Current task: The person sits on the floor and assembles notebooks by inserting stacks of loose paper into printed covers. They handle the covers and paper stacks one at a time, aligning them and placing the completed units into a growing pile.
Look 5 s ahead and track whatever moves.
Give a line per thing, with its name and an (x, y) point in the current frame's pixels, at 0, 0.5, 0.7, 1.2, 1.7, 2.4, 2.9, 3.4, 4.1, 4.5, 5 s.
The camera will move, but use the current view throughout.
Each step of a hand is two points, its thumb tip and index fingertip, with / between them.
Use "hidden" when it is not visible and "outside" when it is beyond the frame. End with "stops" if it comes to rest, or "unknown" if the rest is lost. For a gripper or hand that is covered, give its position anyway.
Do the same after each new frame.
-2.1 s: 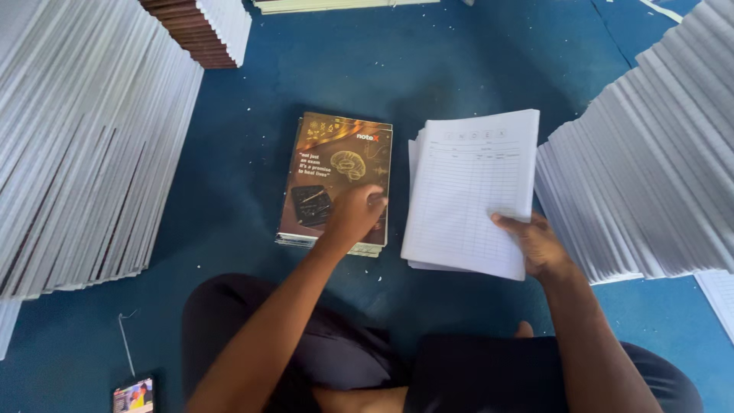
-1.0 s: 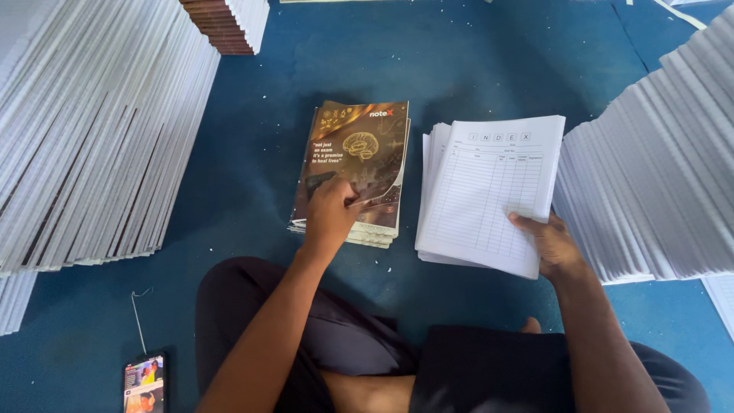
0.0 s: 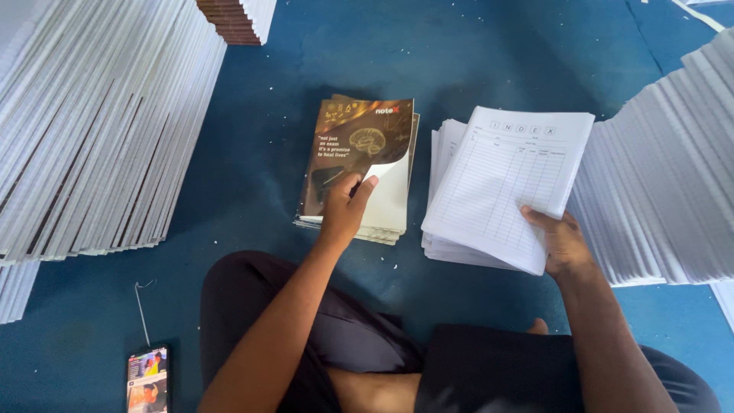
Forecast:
brown noteX notebook cover: (359, 154) (357, 146) (360, 144) (374, 158) (391, 159) (396, 159) (397, 157) (398, 156) (395, 146) (394, 151) (384, 148)
paper stack with index page: (510, 187) (457, 177) (437, 168) (448, 130) (457, 115) (403, 159) (400, 159) (399, 160) (396, 153) (395, 156) (385, 153)
left hand: (376, 180)/(365, 196) (376, 178)/(371, 170) (383, 183)/(377, 172) (374, 178)/(367, 172) (329, 161)/(326, 139) (332, 160)/(332, 137) (332, 160)/(330, 137) (339, 162)/(334, 138) (341, 160)/(349, 156) (343, 161)/(348, 159) (335, 157)/(338, 152)
right hand: (523, 212)/(535, 203) (467, 197)/(476, 187) (438, 186)/(444, 175) (426, 174)/(423, 173) (432, 179)/(427, 172) (432, 182)/(428, 176) (428, 185)/(427, 176) (428, 192)/(427, 182) (434, 179)/(430, 171) (430, 182)/(426, 176) (449, 152)/(432, 157)

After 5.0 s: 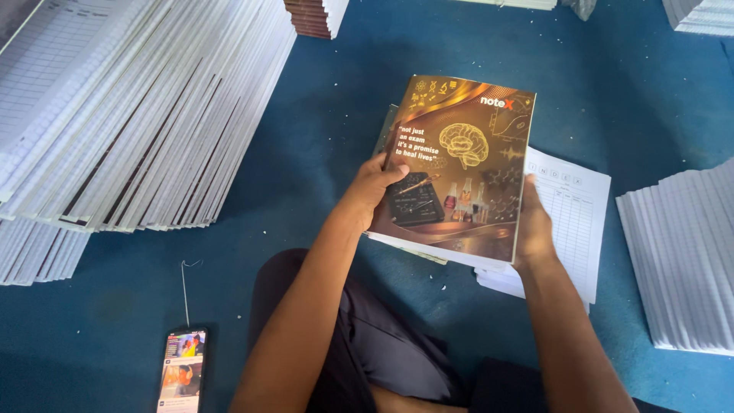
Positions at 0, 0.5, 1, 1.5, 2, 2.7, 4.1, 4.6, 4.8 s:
brown noteX notebook cover: (456, 165) (434, 154) (362, 111) (311, 105) (306, 109) (295, 95) (317, 116) stops
paper stack with index page: (456, 171) (435, 162) (368, 118) (316, 112) (310, 117) (335, 142) stops
left hand: (407, 168)/(410, 163) (382, 152)/(384, 149) (297, 115)/(293, 109) (278, 126)/(269, 124) (279, 124)/(271, 119) (305, 118)/(298, 111) (436, 240)/(440, 214) (463, 247)/(455, 247) (459, 237)/(453, 237)
right hand: (527, 181)/(503, 181) (468, 171)/(463, 156) (384, 125)/(384, 113) (333, 117)/(336, 108) (331, 129)/(353, 133) (341, 108)/(371, 104) (578, 277)/(613, 279) (590, 293)/(605, 295) (603, 281)/(615, 285)

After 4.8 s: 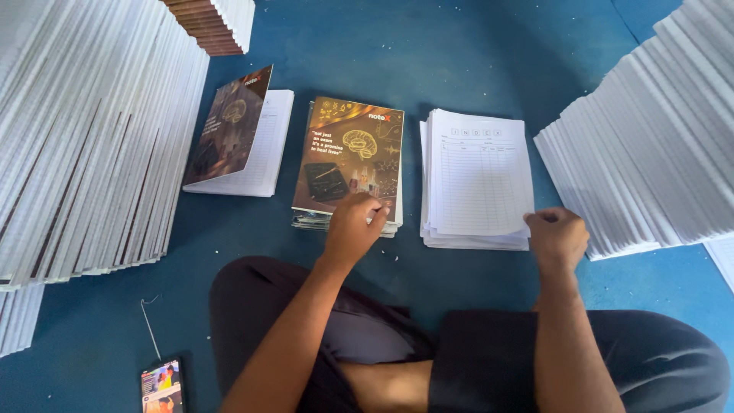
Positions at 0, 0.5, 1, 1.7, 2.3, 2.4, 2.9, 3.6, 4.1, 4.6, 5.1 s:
folded white index sheet: (482, 174) (500, 172) (495, 164) (450, 173) (453, 181) (453, 182) (458, 182) (478, 186) (550, 197) stops
left hand: (386, 209)/(381, 210) (465, 203)/(454, 199) (478, 178)/(477, 182) (370, 178)/(362, 180) (373, 197)/(358, 183) (373, 197)/(359, 186) (377, 183)/(375, 179) (408, 191)/(408, 181) (507, 165)/(508, 148) outside outside
right hand: (528, 216)/(540, 217) (498, 202)/(514, 210) (490, 203)/(507, 213) (534, 209)/(543, 219) (539, 215)/(575, 215) (546, 204)/(583, 198) outside outside outside outside outside

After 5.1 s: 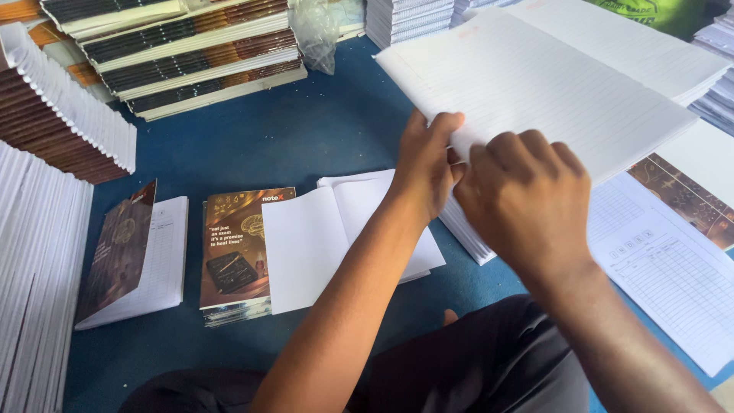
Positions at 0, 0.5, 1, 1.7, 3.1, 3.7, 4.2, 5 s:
folded white index sheet: (342, 239) (342, 239) (342, 239) (319, 237) (350, 219) (355, 220) (347, 215) (342, 214)
bundle of ruled pages: (533, 101) (408, 149) (373, 190) (387, 201) (394, 218) (370, 211) (362, 213) hidden
left hand: (458, 116)/(457, 95) (372, 161)/(369, 128) (324, 197)/(326, 175) (294, 269)/(252, 261) (357, 254)/(352, 239) (312, 220)/(316, 215) (309, 213)/(316, 204) (305, 207)/(308, 194)
right hand: (467, 171)/(477, 168) (438, 164)/(477, 133) (403, 194)/(407, 186) (403, 204)/(410, 191) (393, 226)/(403, 214) (390, 215)/(387, 213) (381, 213)/(386, 206) (379, 221)/(385, 204)

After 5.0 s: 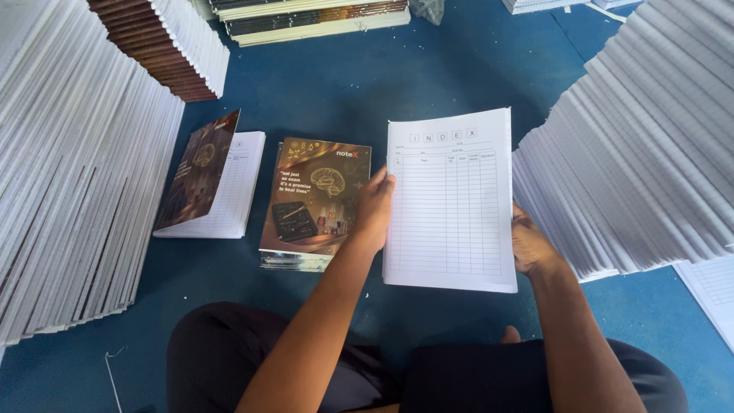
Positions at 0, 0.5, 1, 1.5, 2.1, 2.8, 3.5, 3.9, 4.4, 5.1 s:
folded white index sheet: (450, 202) (450, 201) (441, 204) (438, 199) (440, 201) (451, 206) (459, 212) (465, 213) (477, 206) (491, 201)
brown noteX notebook cover: (318, 195) (318, 195) (318, 195) (318, 195) (318, 195) (318, 195) (320, 204) (324, 189) (357, 200) (360, 206)
left hand: (393, 177)/(397, 163) (400, 183)/(405, 185) (401, 187)/(406, 189) (403, 182)/(410, 180) (402, 182)/(409, 183) (380, 202)/(375, 199) (342, 267)/(344, 244) (340, 232)/(336, 226) (368, 243)/(359, 244) (388, 257)/(369, 254)
right hand: (476, 213)/(483, 194) (476, 212)/(480, 195) (467, 207)/(464, 206) (471, 194)/(454, 200) (514, 186)/(471, 202) (473, 221)/(478, 206) (480, 225)/(489, 211) (485, 224)/(491, 212) (496, 221)/(505, 207) (510, 216)/(521, 198)

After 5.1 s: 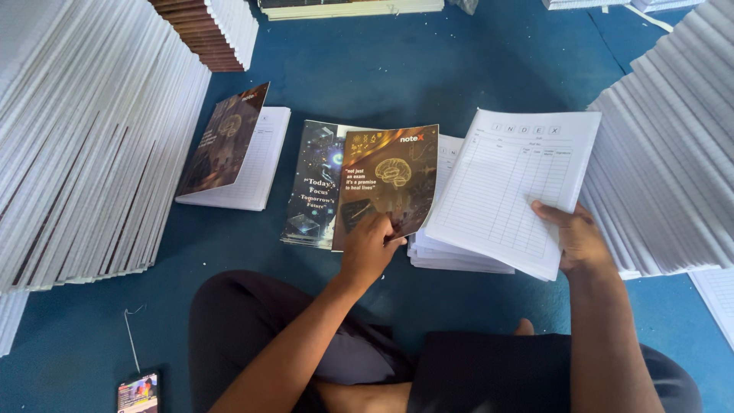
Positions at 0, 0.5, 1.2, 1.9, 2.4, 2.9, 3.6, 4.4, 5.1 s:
brown noteX notebook cover: (224, 140) (224, 140) (224, 140) (224, 140) (224, 140) (224, 140) (224, 140) (224, 140) (213, 129)
folded white index sheet: (516, 190) (498, 199) (496, 189) (510, 181) (443, 202) (445, 204) (446, 202) (434, 190) (388, 177)
brown noteX notebook cover: (388, 184) (390, 187) (425, 188) (433, 197) (438, 198) (439, 199) (442, 192) (428, 186) (375, 172)
left hand: (406, 239)/(387, 235) (409, 234)/(393, 231) (434, 247)/(432, 225) (381, 208)/(375, 185) (386, 209)/(381, 184) (387, 211)/(383, 188) (393, 213)/(384, 186) (379, 202)/(370, 170) (222, 148)/(223, 141)
right hand: (534, 207)/(546, 191) (516, 213)/(525, 202) (486, 208)/(490, 195) (489, 210)/(485, 195) (478, 216)/(473, 205) (479, 214)/(474, 209) (481, 219)/(474, 212) (500, 192)/(484, 189) (429, 187)/(426, 169)

